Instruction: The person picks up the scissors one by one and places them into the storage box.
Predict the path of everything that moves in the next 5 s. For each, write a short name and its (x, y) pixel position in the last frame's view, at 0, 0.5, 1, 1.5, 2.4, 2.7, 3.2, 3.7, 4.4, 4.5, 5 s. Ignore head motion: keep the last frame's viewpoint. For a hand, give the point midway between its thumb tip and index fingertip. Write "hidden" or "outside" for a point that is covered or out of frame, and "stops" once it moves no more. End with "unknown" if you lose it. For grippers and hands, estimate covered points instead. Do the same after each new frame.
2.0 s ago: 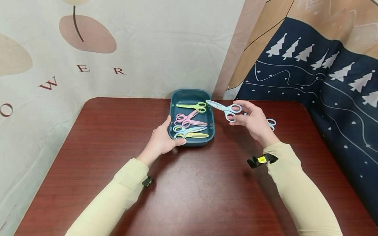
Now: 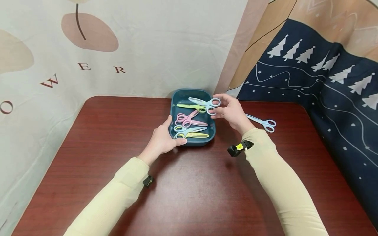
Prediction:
light blue scissors: (206, 104) (200, 107) (196, 108) (195, 110) (192, 112) stops
right hand: (208, 102) (201, 105) (198, 106) (194, 108) (192, 110) (192, 112) (191, 113) (192, 110) (198, 106) (200, 105) (206, 106)

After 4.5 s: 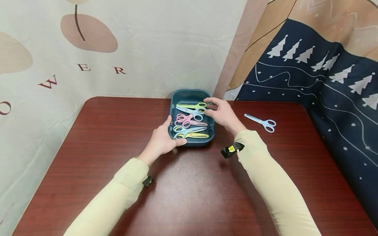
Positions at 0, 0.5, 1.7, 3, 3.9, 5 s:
right hand: (199, 106) (206, 107) (225, 112) (246, 116) (257, 117) (267, 121)

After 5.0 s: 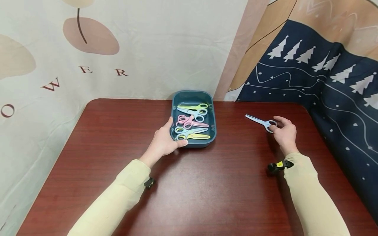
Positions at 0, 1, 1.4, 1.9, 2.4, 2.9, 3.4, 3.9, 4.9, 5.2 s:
light blue scissors: (263, 123) (263, 123) (263, 123) (263, 123) (262, 124) (262, 123) (259, 121) (255, 119) (242, 113) (238, 111)
right hand: (268, 121) (267, 124) (267, 125) (266, 125) (268, 125) (270, 123) (264, 121) (258, 118) (246, 112) (241, 111)

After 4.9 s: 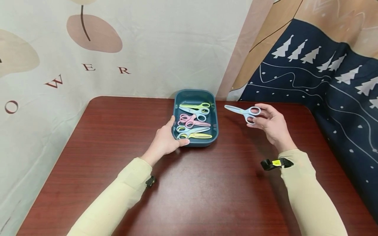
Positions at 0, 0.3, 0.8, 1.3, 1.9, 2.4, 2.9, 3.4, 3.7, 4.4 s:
light blue scissors: (245, 113) (240, 111) (233, 110) (224, 110) (218, 109) (211, 108) (206, 107) (201, 109) (198, 109) (194, 115)
right hand: (248, 112) (244, 111) (236, 110) (228, 109) (221, 108) (215, 107) (210, 106) (204, 108) (201, 109) (195, 114)

